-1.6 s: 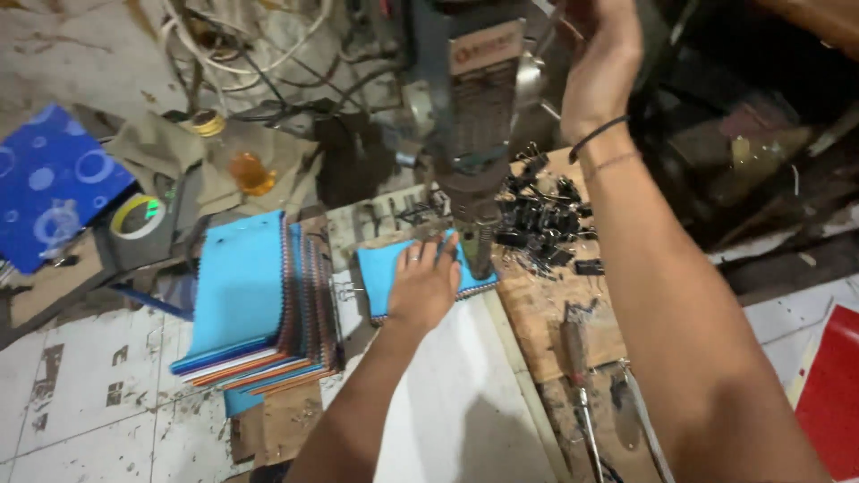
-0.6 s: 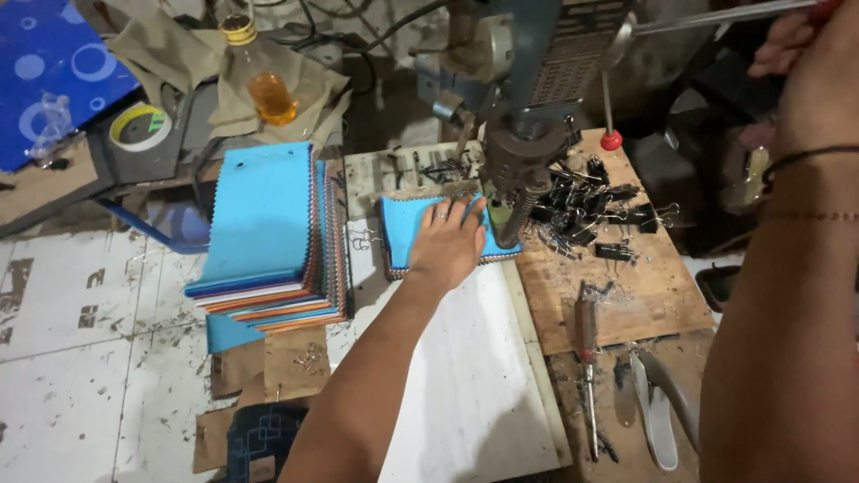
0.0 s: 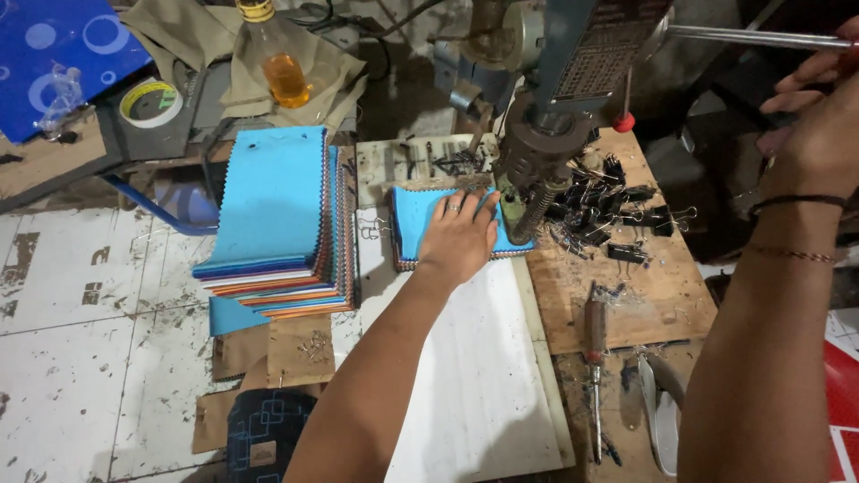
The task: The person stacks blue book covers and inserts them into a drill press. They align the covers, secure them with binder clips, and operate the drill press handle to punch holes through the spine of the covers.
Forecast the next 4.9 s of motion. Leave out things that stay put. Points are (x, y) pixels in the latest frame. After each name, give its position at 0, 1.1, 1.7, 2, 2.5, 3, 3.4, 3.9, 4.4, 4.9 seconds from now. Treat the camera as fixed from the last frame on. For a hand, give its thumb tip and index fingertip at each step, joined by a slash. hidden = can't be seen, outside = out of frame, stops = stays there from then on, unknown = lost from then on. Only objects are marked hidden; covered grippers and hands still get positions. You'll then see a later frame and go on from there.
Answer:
drill press feed handle with red knobs: (711, 35) (710, 46) (710, 49) (709, 48) (706, 50) (703, 52) (700, 54) (699, 55) (696, 59) (697, 64)
right hand: outside/(829, 42) (794, 128)/(820, 57) (800, 116)/(810, 71) (805, 97)/(811, 74) (832, 107)/(805, 79) (819, 114)/(792, 92) (806, 121)/(775, 107) (809, 122)/(787, 97) (803, 124)/(788, 99) (801, 126)/(783, 104)

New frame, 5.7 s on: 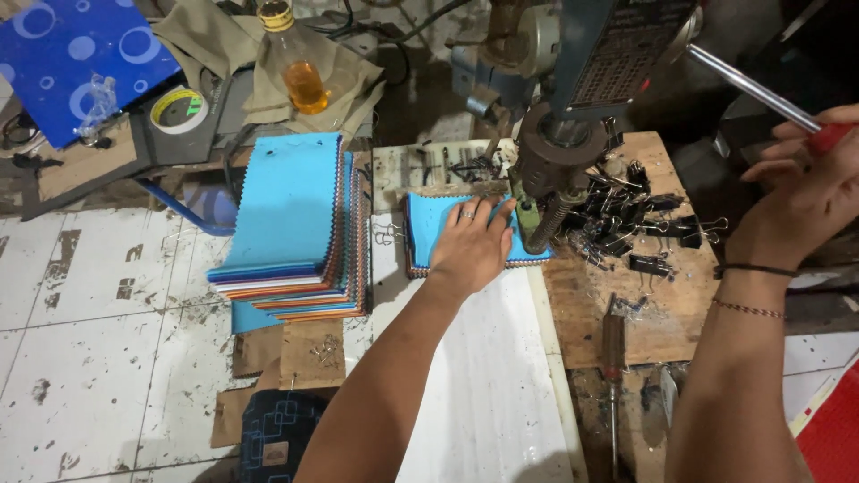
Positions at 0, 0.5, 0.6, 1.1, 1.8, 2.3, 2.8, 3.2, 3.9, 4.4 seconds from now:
drill press feed handle with red knobs: (727, 72) (728, 76) (728, 75) (723, 77) (709, 48) (702, 60) (695, 63) stops
right hand: (852, 138)/(812, 122) outside/(818, 127) outside/(818, 129) outside/(812, 130) (755, 52)/(759, 127) (728, 78)/(747, 152) (721, 85)/(735, 148) (717, 87)/(732, 144) (707, 94)/(719, 136) (709, 95)/(719, 136)

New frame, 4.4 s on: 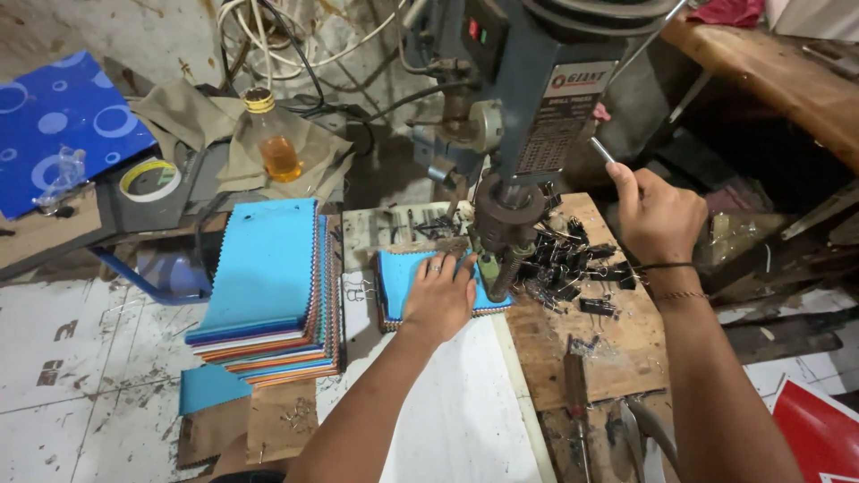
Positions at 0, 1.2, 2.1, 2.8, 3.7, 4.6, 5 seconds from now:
right hand: (615, 168)/(628, 198) (616, 169)/(629, 210) (613, 170)/(625, 215) (598, 179)/(611, 208) (600, 181)/(604, 207) stops

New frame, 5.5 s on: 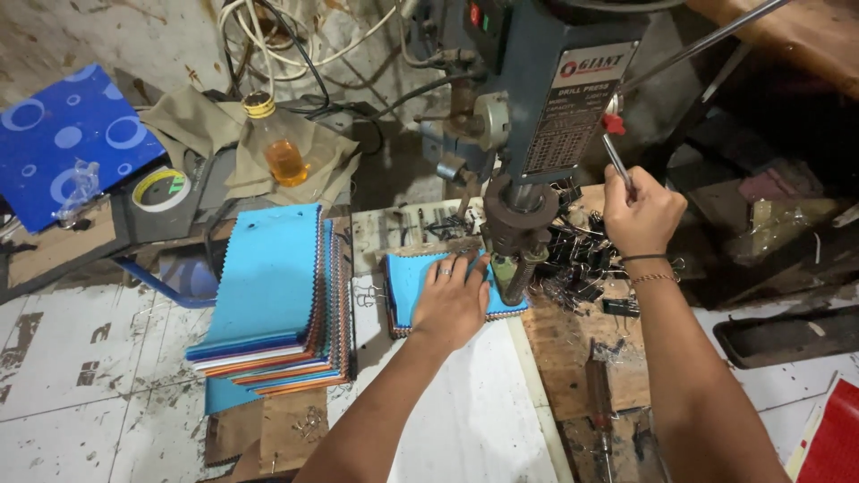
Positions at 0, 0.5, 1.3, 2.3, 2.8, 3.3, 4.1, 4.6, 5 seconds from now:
right hand: (615, 171)/(620, 200) (613, 171)/(620, 202) (609, 170)/(616, 203) (606, 167)/(614, 201) (607, 167)/(611, 198) (611, 167)/(613, 192) (602, 165)/(599, 178) stops

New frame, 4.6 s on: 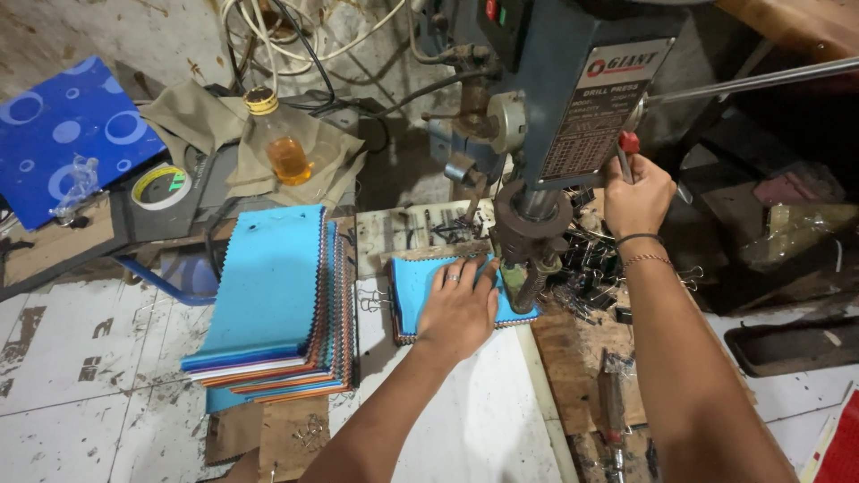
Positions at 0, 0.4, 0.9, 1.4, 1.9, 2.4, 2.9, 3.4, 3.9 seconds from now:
drill press feed handle with red knobs: (631, 138) (634, 139) (634, 141) (635, 145) (638, 147) (636, 140) (675, 103) (673, 101) (664, 116)
right hand: (617, 163)/(613, 180) (618, 162)/(613, 175) (614, 158)/(610, 176) (612, 155)/(608, 176) (621, 161)/(620, 175) (620, 161)/(630, 195) outside/(843, 24) (699, 32)/(706, 24) (657, 149)/(680, 97)

